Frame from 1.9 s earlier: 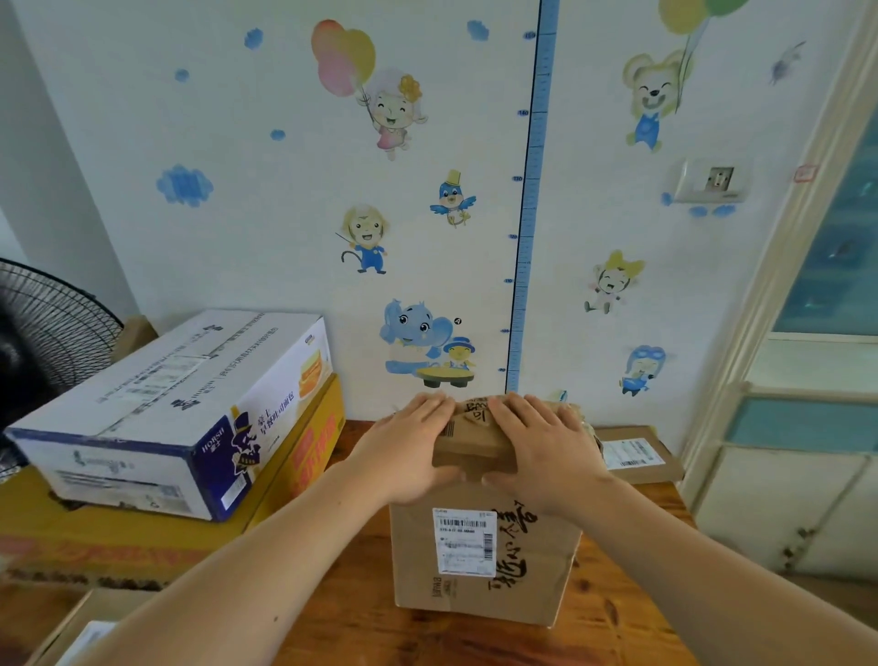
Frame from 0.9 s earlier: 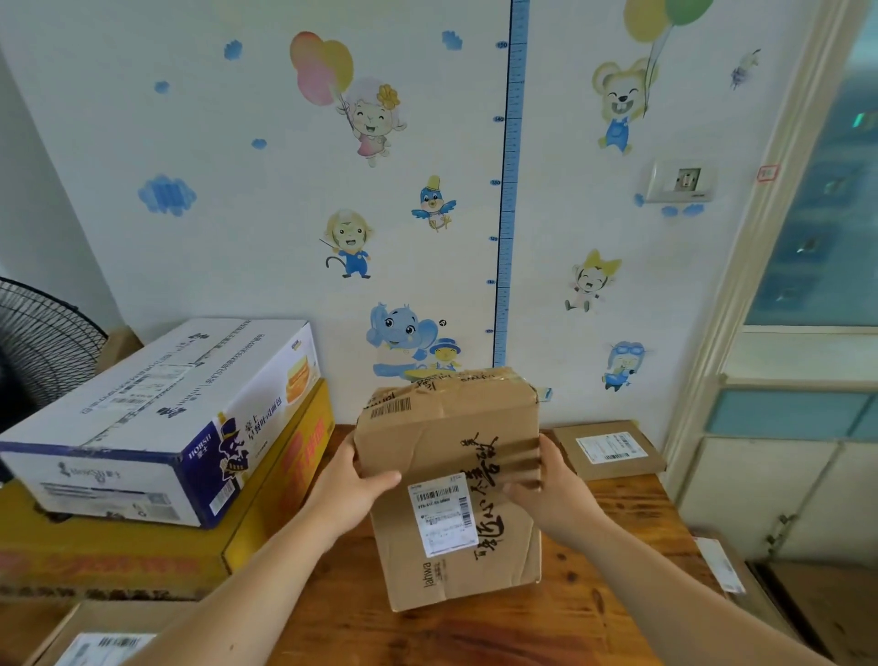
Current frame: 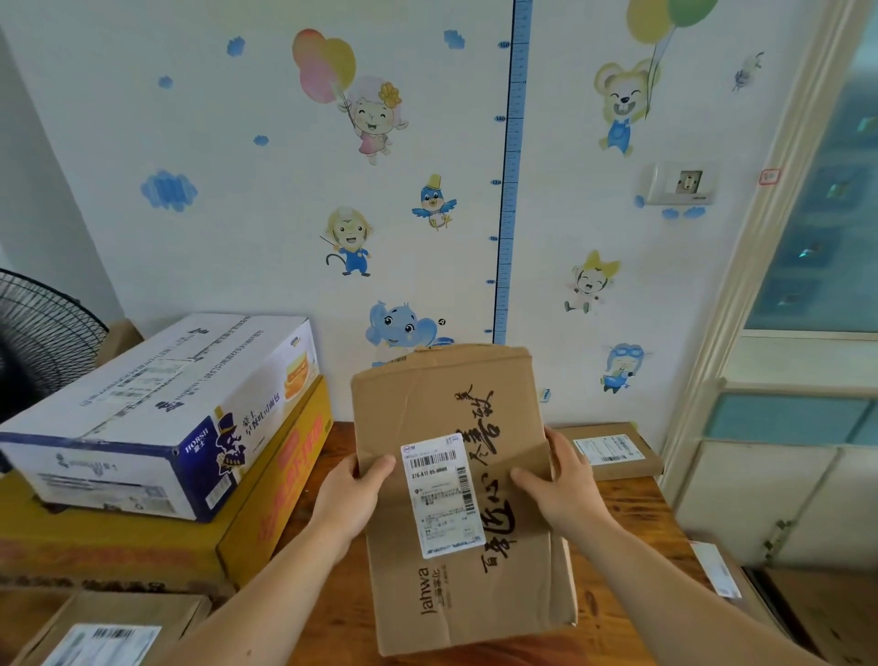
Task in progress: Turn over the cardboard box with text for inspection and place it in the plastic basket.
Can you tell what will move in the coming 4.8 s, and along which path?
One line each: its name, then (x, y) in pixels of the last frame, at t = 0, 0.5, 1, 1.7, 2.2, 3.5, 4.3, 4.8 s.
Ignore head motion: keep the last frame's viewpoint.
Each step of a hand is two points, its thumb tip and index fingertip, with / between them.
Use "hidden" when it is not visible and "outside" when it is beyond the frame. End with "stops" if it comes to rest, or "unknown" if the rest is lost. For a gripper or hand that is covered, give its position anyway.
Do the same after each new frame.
brown cardboard box with black calligraphy: (461, 497) (468, 461) (511, 352) (825, 495) outside outside outside outside
left hand: (391, 452)/(385, 454) (405, 440)/(371, 429) (430, 351)/(421, 309) (695, 449)/(668, 392) outside outside/(853, 446) outside/(845, 593) outside
right hand: (510, 469)/(541, 426) (520, 433)/(551, 410) (594, 347)/(627, 306) outside outside outside outside outside

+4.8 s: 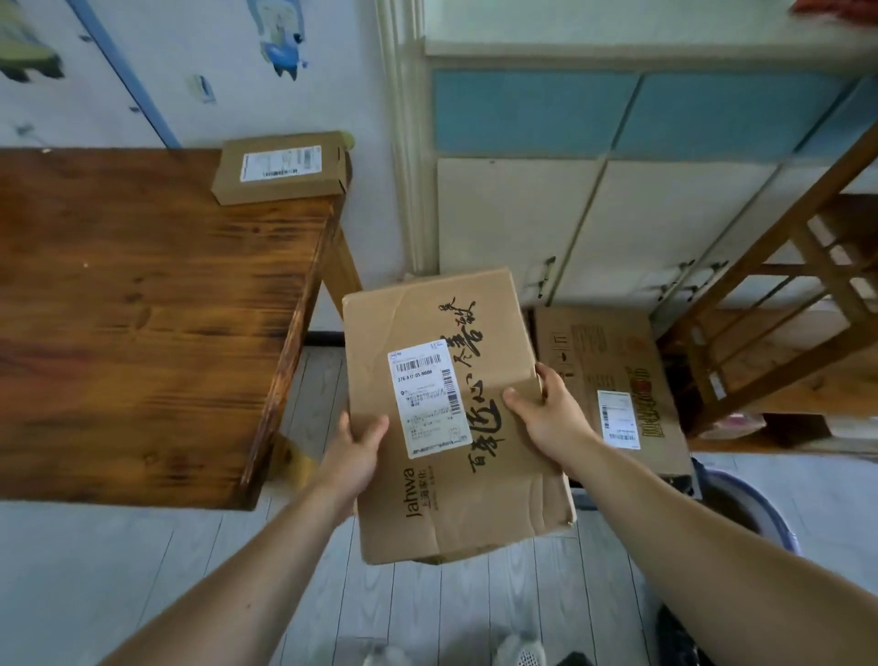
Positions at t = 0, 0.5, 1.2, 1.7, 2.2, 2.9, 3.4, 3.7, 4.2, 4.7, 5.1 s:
brown cardboard box with black calligraphy: (453, 416) (442, 445) (423, 470) (421, 471) (413, 434) (430, 430) (439, 441) (443, 447) (443, 480) (449, 474) (451, 460)
left hand: (385, 414)/(346, 405) (395, 448)/(362, 435) (382, 471)/(370, 466) (381, 477)/(369, 469) (378, 446)/(361, 438) (408, 451)/(403, 444) (352, 430)/(344, 424) (361, 442)/(348, 439) (376, 480)/(358, 465) (388, 476)/(365, 458) (384, 462)/(363, 448)
right hand: (506, 384)/(534, 361) (483, 426)/(506, 400) (457, 451)/(475, 419) (458, 456)/(482, 425) (488, 443)/(538, 424) (498, 446)/(533, 421) (511, 447)/(542, 419) (502, 441)/(534, 418) (488, 464)/(520, 430) (485, 462)/(514, 433) (484, 440)/(507, 421)

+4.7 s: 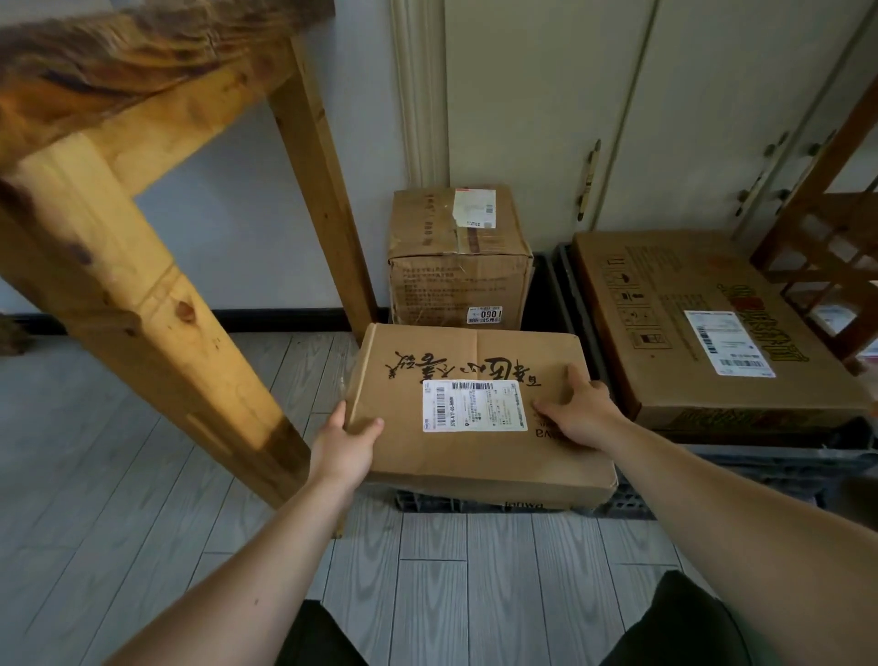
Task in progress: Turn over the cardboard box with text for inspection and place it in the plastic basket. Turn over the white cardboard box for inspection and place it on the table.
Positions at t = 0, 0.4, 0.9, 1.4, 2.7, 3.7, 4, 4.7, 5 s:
brown cardboard box with black calligraphy: (477, 412) (478, 395) (488, 370) (488, 373) (480, 377) (474, 357) stops
left hand: (378, 414)/(342, 396) (371, 395)/(342, 383) (381, 381)/(353, 372) (385, 375)/(358, 361) (430, 363)/(405, 331) (414, 82)/(359, 100) outside unknown
right hand: (533, 399)/(572, 362) (527, 369)/(557, 349) (534, 340)/(559, 322) (537, 348)/(562, 326) (502, 361)/(520, 334) (682, 101)/(693, 166) unknown

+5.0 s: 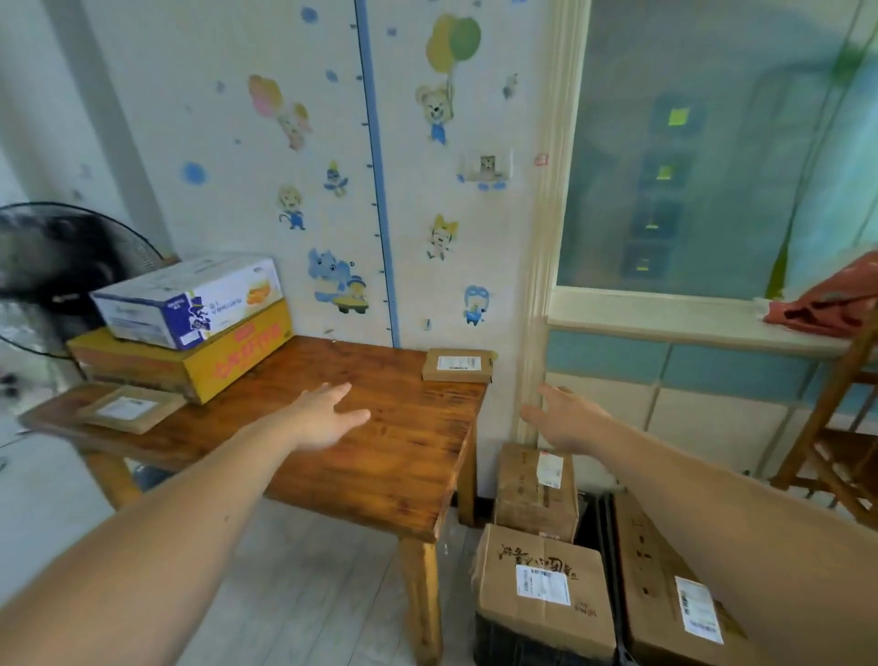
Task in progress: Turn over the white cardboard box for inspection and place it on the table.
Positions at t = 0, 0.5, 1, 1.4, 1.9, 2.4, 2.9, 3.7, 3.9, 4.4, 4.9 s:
white cardboard box with blue edges: (189, 298) (189, 298) (189, 298) (189, 298) (189, 298) (188, 300) (199, 307) (232, 319) (265, 328) (297, 390) (302, 407)
left hand: (371, 405)/(349, 377) (198, 351)/(185, 332) (156, 327)/(145, 316) (112, 321)/(106, 321) (70, 313)/(60, 305) (103, 288)/(92, 280) (134, 289)/(122, 294) (154, 296)/(159, 297) (187, 305)/(191, 304) (221, 374)/(225, 372) (228, 380)/(227, 380)
right hand: (524, 404)/(538, 386) (328, 343)/(356, 326) (271, 315)/(291, 303) (222, 305)/(240, 294) (162, 295)/(185, 285) (161, 297)/(177, 287) (177, 298)/(184, 296) (211, 306)/(233, 306) (244, 318)/(268, 318) (285, 380)/(311, 377) (289, 382)/(326, 397)

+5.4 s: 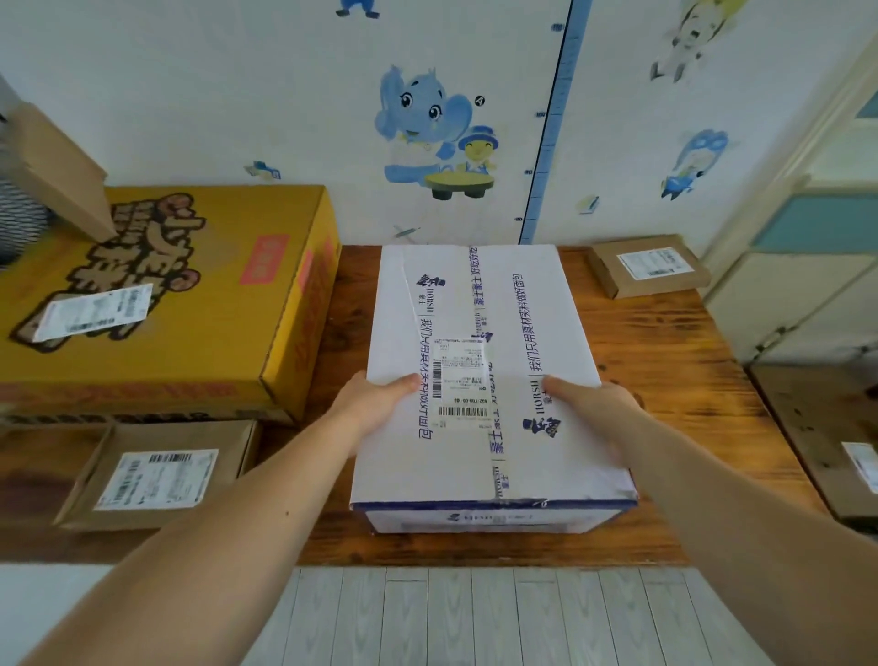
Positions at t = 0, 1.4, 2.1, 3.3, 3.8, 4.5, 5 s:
white cardboard box with blue edges: (486, 384) (497, 101) (483, 196) (496, 226) (481, 190) (476, 140) (485, 90)
left hand: (424, 378)/(398, 382) (430, 15)/outside outside outside outside (366, 22)/outside (363, 80)/outside
right hand: (542, 381)/(575, 397) (705, 23)/outside outside outside outside (706, 13)/outside (684, 75)/outside

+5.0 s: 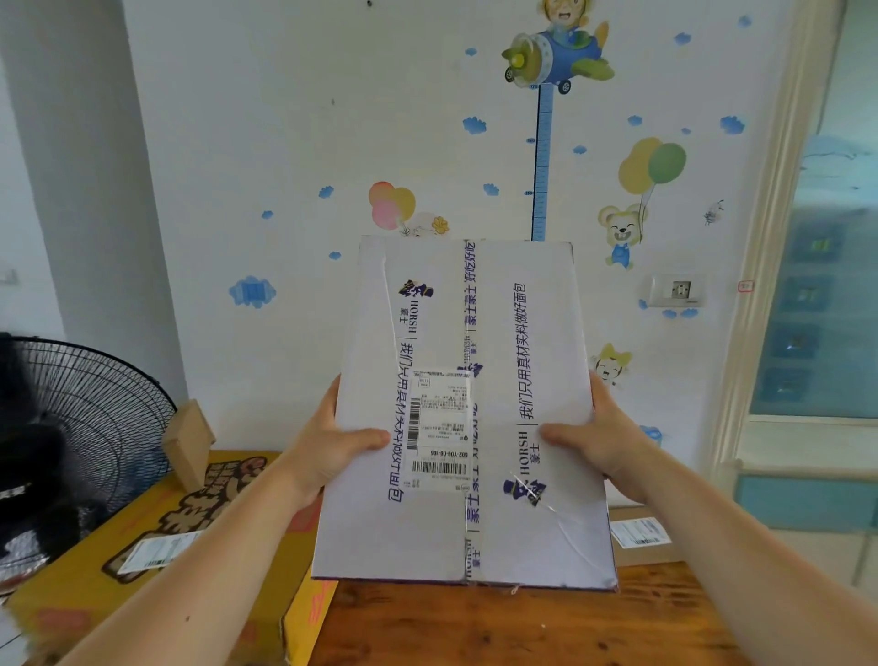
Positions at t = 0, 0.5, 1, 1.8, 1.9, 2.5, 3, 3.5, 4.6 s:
white cardboard box with blue edges: (465, 415) (468, 395) (463, 390) (467, 376) (466, 386) (469, 411) stops
left hand: (393, 440)/(373, 379) (393, 425)/(365, 380) (389, 419)/(350, 382) (364, 400)/(370, 379) (367, 384)/(374, 378) (392, 408)/(379, 379) (386, 410)/(375, 381) (391, 414)/(377, 377) (387, 413)/(366, 386)
right hand: (535, 432)/(562, 371) (542, 439)/(563, 377) (535, 434)/(565, 406) (555, 421)/(567, 383) (558, 413)/(571, 377) (539, 411)/(568, 379) (538, 411)/(565, 378) (539, 412)/(570, 374) (542, 417)/(568, 369)

